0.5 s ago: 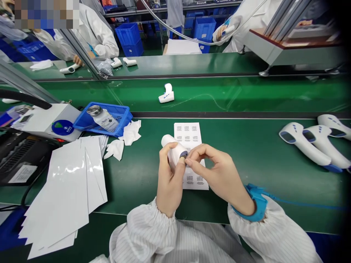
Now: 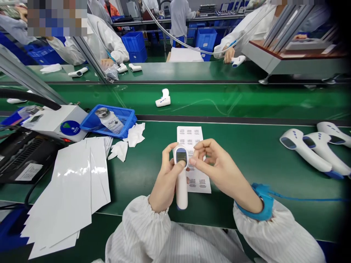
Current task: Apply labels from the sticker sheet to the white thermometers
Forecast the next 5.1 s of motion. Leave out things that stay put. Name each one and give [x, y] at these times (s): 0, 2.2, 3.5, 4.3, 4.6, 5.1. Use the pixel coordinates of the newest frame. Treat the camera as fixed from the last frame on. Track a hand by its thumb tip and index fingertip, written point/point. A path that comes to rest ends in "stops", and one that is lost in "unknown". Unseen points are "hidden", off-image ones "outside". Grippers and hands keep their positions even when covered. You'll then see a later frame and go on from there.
white infrared thermometer: [182, 175] [157, 92] stops
white infrared thermometer: [164, 99] hidden [186, 180] [181, 167] stops
right hand: [188, 160]/[192, 152] [275, 134]/[257, 127] [191, 158]/[181, 142] [193, 161]/[189, 163] [193, 168]/[193, 173] [188, 154]/[187, 157]

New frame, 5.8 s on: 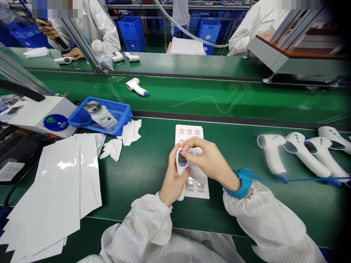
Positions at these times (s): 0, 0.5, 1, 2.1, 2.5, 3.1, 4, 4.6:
white infrared thermometer: [182, 171] [182, 171] [181, 171] [181, 172] [185, 169] [194, 101] [130, 94] [130, 94]
white infrared thermometer: [273, 153] [273, 153] [273, 153] [273, 153] [273, 153] [273, 153] [193, 173] [184, 177]
left hand: [190, 165]/[180, 144] [190, 165]/[179, 143] [184, 160]/[176, 145] [183, 163]/[174, 145] [193, 175]/[175, 143] [186, 163]/[181, 143] [204, 164]/[181, 141] [195, 170]/[182, 149]
right hand: [185, 152]/[185, 155] [186, 152]/[185, 154] [186, 152]/[184, 154] [182, 149]/[176, 147] [182, 150]/[178, 144] [191, 117]/[195, 109] [202, 194]/[194, 183] [206, 183]/[201, 182]

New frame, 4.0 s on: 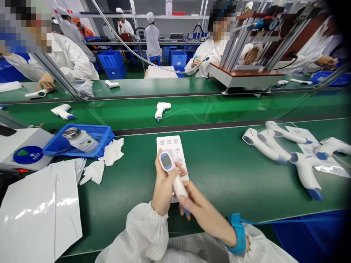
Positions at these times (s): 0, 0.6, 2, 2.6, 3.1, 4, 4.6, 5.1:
white infrared thermometer: [174, 179] [168, 185] stops
left hand: [180, 167]/[161, 151] [175, 175]/[164, 159] [176, 177]/[166, 159] [176, 179]/[165, 159] [172, 175]/[164, 159] stops
right hand: [181, 194]/[176, 188] [189, 186]/[185, 187] [170, 166]/[169, 168] [170, 164]/[170, 166] [170, 164]/[169, 166] [167, 166]/[165, 164] [172, 162]/[168, 161] [176, 161]/[169, 159]

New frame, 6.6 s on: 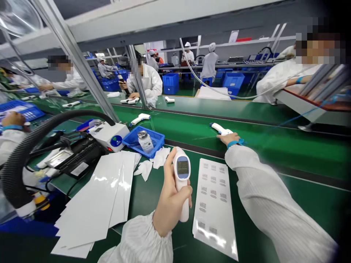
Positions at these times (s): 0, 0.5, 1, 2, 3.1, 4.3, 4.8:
white infrared thermometer: [183, 183] [187, 174] [221, 187] [218, 199] stops
white infrared thermometer: [221, 130] [241, 147] [296, 194] stops
left hand: [191, 185]/[173, 150] [193, 173]/[179, 149] [216, 190]/[200, 161] [221, 212]/[202, 162] [223, 208]/[203, 165] [216, 190]/[203, 167] unknown

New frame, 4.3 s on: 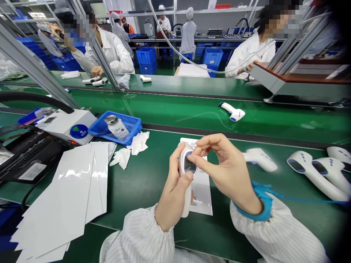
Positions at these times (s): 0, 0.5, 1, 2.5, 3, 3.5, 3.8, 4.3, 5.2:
white infrared thermometer: [187, 177] [186, 176] [186, 176] [175, 141] [216, 101] stops
white infrared thermometer: [233, 112] [233, 112] [233, 112] [233, 112] [190, 107] [180, 150] [187, 171] [192, 181] [192, 180]
right hand: [191, 155]/[198, 146] [191, 155]/[198, 148] [190, 155]/[196, 146] [176, 162]/[174, 147] [195, 109]/[200, 107] [189, 146]/[182, 135] [197, 160]/[192, 146] [211, 164]/[209, 162] [203, 177]/[203, 182]

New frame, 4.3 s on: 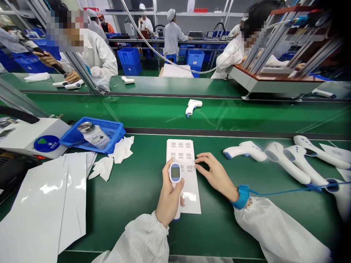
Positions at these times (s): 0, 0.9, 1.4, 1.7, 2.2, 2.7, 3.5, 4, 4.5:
white infrared thermometer: [176, 187] [176, 185] [175, 184] [175, 183] [175, 184] [174, 183] [169, 172] [166, 164] [164, 164]
right hand: [198, 164]/[195, 162] [191, 178]/[191, 184] [179, 170]/[180, 172] [178, 168]/[179, 171] [178, 167]/[179, 169] [178, 167]/[179, 169] [176, 164]/[178, 165] [176, 165]/[181, 169] [177, 167]/[181, 171]

